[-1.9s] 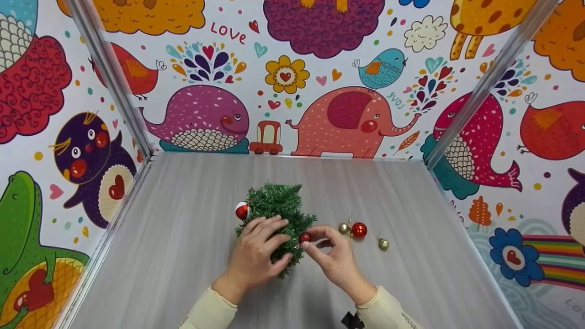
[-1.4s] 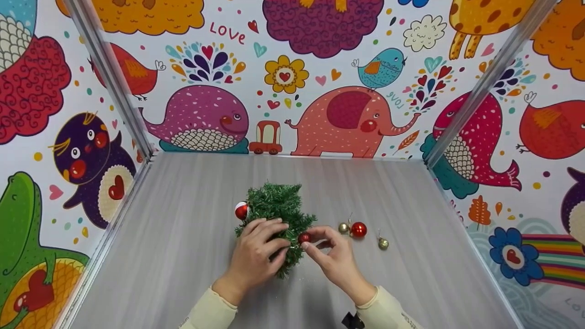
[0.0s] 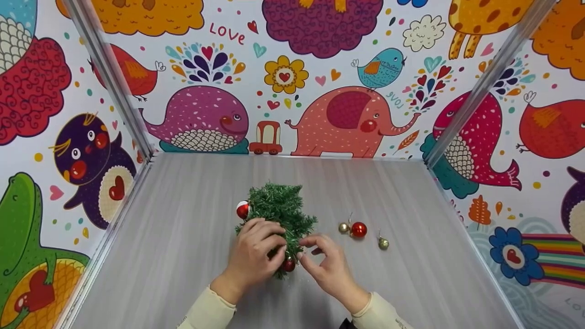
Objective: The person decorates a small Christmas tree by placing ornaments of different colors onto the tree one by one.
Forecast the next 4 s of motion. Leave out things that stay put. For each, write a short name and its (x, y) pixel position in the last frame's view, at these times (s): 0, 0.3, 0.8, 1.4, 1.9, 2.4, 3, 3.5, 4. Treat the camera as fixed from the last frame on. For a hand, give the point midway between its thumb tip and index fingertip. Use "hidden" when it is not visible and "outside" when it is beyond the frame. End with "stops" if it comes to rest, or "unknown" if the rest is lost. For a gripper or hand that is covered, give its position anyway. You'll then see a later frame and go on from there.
left hand: (284, 249) (285, 249) (284, 253) (278, 259) (278, 253) (279, 254) (280, 247) (283, 245) (282, 243)
right hand: (298, 252) (291, 256) (291, 256) (290, 262) (292, 254) (291, 261) (292, 249) (295, 247) (295, 245)

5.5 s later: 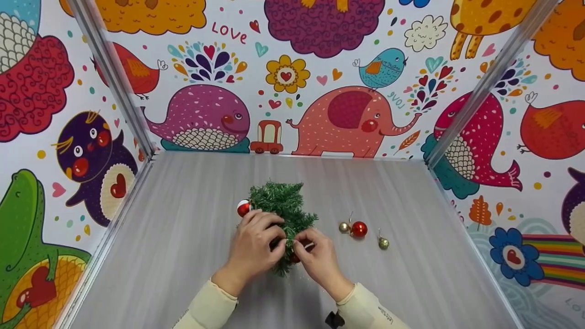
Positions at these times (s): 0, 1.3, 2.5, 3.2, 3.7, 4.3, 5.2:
right hand: (293, 246) (297, 247) (334, 249) (383, 245) stops

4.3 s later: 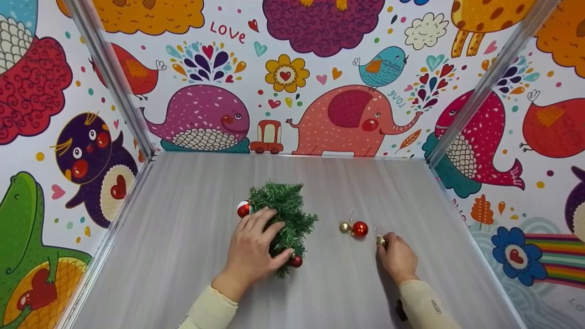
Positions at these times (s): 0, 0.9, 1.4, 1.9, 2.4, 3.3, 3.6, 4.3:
small green Christmas tree: (278, 224) (277, 224) (277, 224) (274, 223) (273, 224) (269, 224) (267, 223) (265, 223)
left hand: (287, 241) (285, 241) (273, 241) (265, 241) (268, 242) (257, 236) (252, 234) (244, 229)

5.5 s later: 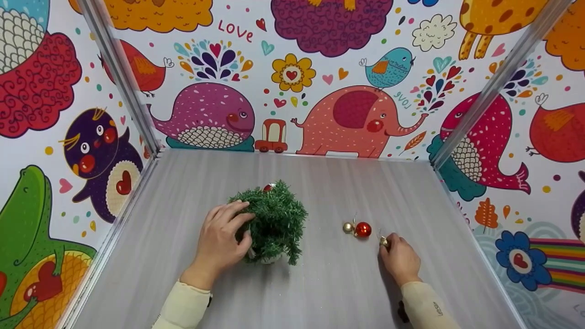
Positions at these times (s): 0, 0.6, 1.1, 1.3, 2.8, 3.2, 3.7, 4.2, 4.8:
small gold ball ornament: (384, 242) (384, 243) (380, 236) (372, 232) (290, 251) (290, 252) (291, 264) (288, 267) (283, 267)
left hand: (250, 227) (254, 230) (256, 232) (257, 234) (283, 248) (284, 250) (285, 256) (288, 262) (277, 265)
right hand: (384, 249) (385, 248) (379, 241) (373, 239) (290, 256) (290, 257) (290, 266) (287, 265) (284, 265)

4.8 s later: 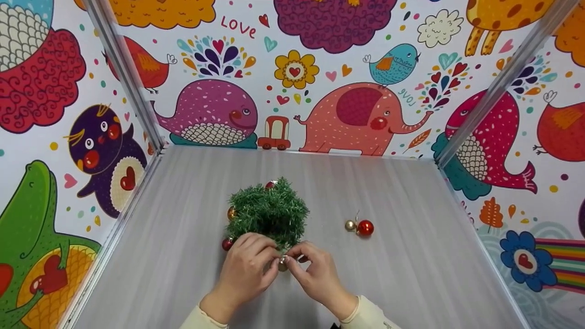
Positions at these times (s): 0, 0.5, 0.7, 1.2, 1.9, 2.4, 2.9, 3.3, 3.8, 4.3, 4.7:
small gold ball ornament: (283, 264) (278, 259) stops
left hand: (277, 262) (271, 255) (271, 252) (270, 246) (268, 249) (268, 249) (265, 251) (266, 250) (271, 249) (271, 241) (271, 241)
right hand: (285, 262) (283, 256) (283, 254) (284, 249) (284, 252) (283, 252) (282, 255) (282, 255) (285, 254) (301, 256) (327, 251)

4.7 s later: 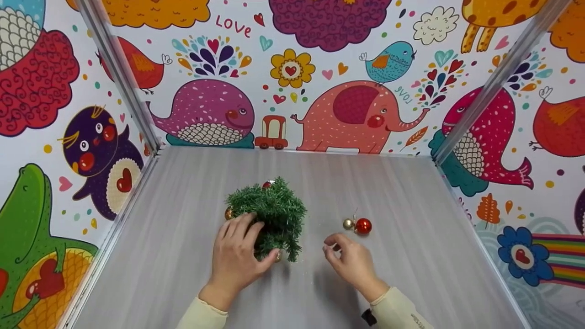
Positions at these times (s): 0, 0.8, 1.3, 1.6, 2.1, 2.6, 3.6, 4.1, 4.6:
left hand: (269, 241) (272, 238) (267, 237) (263, 237) (258, 237) (253, 237) (245, 235) stops
right hand: (326, 250) (366, 229) stops

